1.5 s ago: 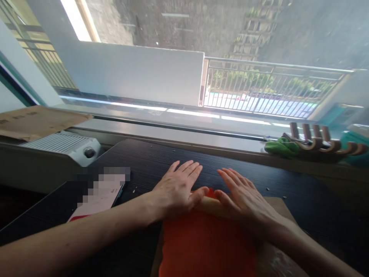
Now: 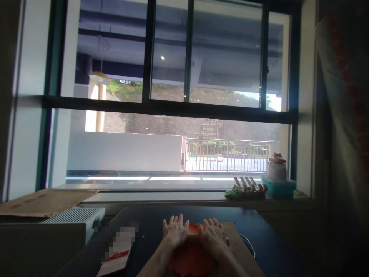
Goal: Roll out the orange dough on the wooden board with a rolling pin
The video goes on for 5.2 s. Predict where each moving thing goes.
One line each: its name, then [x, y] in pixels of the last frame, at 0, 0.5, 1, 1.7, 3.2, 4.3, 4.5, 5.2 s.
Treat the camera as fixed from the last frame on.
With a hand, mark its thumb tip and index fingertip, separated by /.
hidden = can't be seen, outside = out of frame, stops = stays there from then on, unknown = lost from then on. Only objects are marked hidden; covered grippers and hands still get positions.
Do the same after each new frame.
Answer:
left hand: [190, 221]/[186, 217] [189, 228]/[184, 220] [190, 219]/[184, 213] [190, 224]/[186, 217] [189, 223]/[186, 217] [187, 227]/[186, 222] [187, 233]/[186, 225] [188, 220]/[185, 227]
right hand: [202, 224]/[203, 221] [201, 230]/[202, 227] [199, 217]/[201, 218] [199, 221]/[201, 221] [198, 219]/[200, 223] [200, 224]/[201, 230] [200, 228]/[201, 231] [199, 218]/[201, 224]

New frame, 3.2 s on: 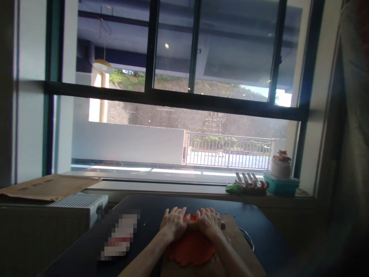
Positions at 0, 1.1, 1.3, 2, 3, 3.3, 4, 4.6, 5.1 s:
wooden rolling pin: [194, 225] [194, 227] [194, 232] [194, 223] [194, 221] [193, 220] [194, 218] [194, 219] [193, 222]
left hand: [189, 215]/[186, 208] [187, 218]/[186, 213] [187, 224]/[185, 216] [188, 212]/[184, 218] [185, 211]/[181, 215] [185, 206]/[182, 213] [187, 206]/[184, 217] [189, 216]/[190, 218] [188, 224]/[190, 218]
right hand: [198, 211]/[199, 215] [200, 216]/[200, 222] [200, 220]/[200, 223] [199, 210]/[200, 216] [199, 207]/[200, 214] unknown

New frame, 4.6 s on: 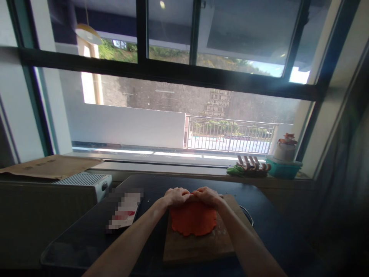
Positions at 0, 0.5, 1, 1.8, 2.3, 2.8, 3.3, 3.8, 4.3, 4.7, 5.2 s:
wooden rolling pin: [195, 198] [194, 200] [195, 205] [196, 219] [197, 221] [197, 226] [201, 235] [205, 235] [203, 217] [205, 230] [202, 211]
orange dough: [194, 217] [194, 219] [193, 219] [190, 223] [189, 224] [192, 226] [197, 234] [202, 235] [200, 218] [201, 231] [198, 212]
left hand: [190, 195]/[191, 196] [189, 202]/[191, 197] [187, 207]/[188, 205] [175, 220]/[184, 213] [175, 222]/[182, 221] [173, 229]/[178, 219] [181, 241]/[184, 235] [197, 233]/[196, 215] [193, 201]/[189, 195] [193, 224]/[195, 208] [186, 207]/[189, 203]
right hand: [195, 192]/[195, 198] [197, 198]/[194, 199] [198, 204]/[195, 199] [205, 226]/[196, 220] [203, 217]/[199, 219] [203, 230]/[206, 226] [212, 238]/[216, 235] [211, 239]/[208, 219] [208, 201]/[206, 204] [213, 224]/[209, 212] [213, 205]/[208, 203]

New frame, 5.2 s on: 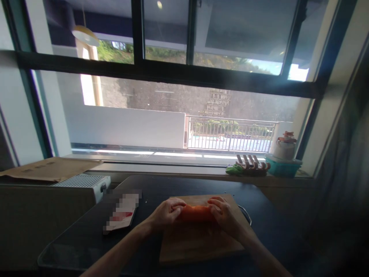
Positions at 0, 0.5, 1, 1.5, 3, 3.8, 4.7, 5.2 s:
wooden rolling pin: [199, 212] [198, 216] [199, 221] [198, 220] [198, 221] [197, 215] [196, 211] [193, 201]
orange dough: [195, 213] [189, 217] [189, 221] [188, 221] [192, 222] [191, 218] [193, 224] [189, 207]
left hand: [182, 208]/[187, 205] [175, 215]/[177, 212] [175, 220]/[175, 216] [174, 222]/[173, 220] [175, 217]/[170, 219] [174, 213]/[171, 215] [173, 205]/[170, 211] [175, 199]/[173, 200]
right hand: [211, 206]/[205, 205] [205, 219]/[199, 215] [204, 229]/[198, 231] [202, 231]/[193, 220] [205, 238]/[197, 227] [202, 238]/[195, 236] [191, 245]/[182, 243] [203, 193]/[202, 193]

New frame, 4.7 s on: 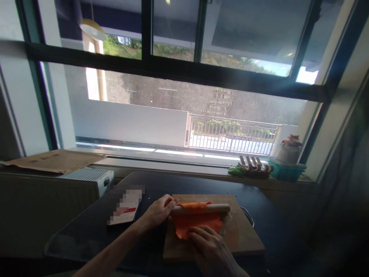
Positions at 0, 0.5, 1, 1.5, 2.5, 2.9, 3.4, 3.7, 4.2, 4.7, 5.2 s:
wooden rolling pin: [199, 209] [196, 199] [196, 202] [197, 206] [198, 217] [201, 231] [201, 232] [200, 246] [201, 223] [220, 220] [221, 202]
orange dough: [196, 221] [192, 205] [195, 208] [192, 214] [197, 214] [199, 216] [200, 216] [201, 222] [196, 214] [192, 213] [195, 215]
left hand: [177, 202]/[173, 207] [179, 195]/[176, 196] [184, 196]/[185, 190] [184, 207]/[184, 194] [193, 189]/[190, 182] [194, 211]/[189, 195] [194, 210]/[188, 193] [191, 228]/[189, 206] [186, 204]/[185, 191] [185, 195]/[184, 200] [181, 200]/[179, 192]
right hand: [195, 242]/[186, 239] [206, 191]/[204, 192] [200, 190]/[200, 190] [199, 206]/[200, 196] [205, 187]/[205, 183] [207, 212]/[208, 199] [207, 210]/[211, 197] [209, 233]/[212, 212] [206, 221]/[202, 218] [238, 233]/[228, 221] [232, 214]/[227, 205]

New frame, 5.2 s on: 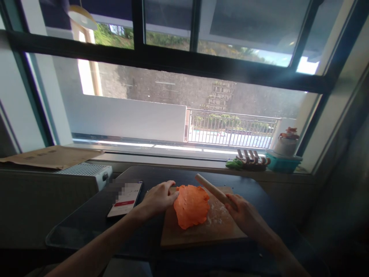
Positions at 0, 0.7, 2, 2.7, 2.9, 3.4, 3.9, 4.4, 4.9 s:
wooden rolling pin: [217, 193] [213, 204] [216, 199] [210, 204] [211, 204] [215, 206] [210, 207] [211, 208] [211, 191]
orange dough: [191, 206] [193, 204] [193, 206] [195, 213] [194, 212] [194, 212] [193, 213] [192, 213] [193, 209]
left hand: [178, 192]/[176, 185] [199, 214]/[198, 200] [177, 193]/[181, 183] [210, 187]/[209, 184] [211, 189]/[209, 189] [215, 187]/[210, 182] [206, 192]/[200, 184] [203, 192]/[199, 184] [204, 172]/[204, 176]
right hand: [227, 204]/[223, 196] [219, 218]/[216, 205] [223, 214]/[221, 200] [215, 212]/[210, 204] [217, 214]/[211, 202] [220, 210]/[216, 204] [217, 214]/[212, 205] [222, 220]/[213, 205] [220, 196]/[219, 197]

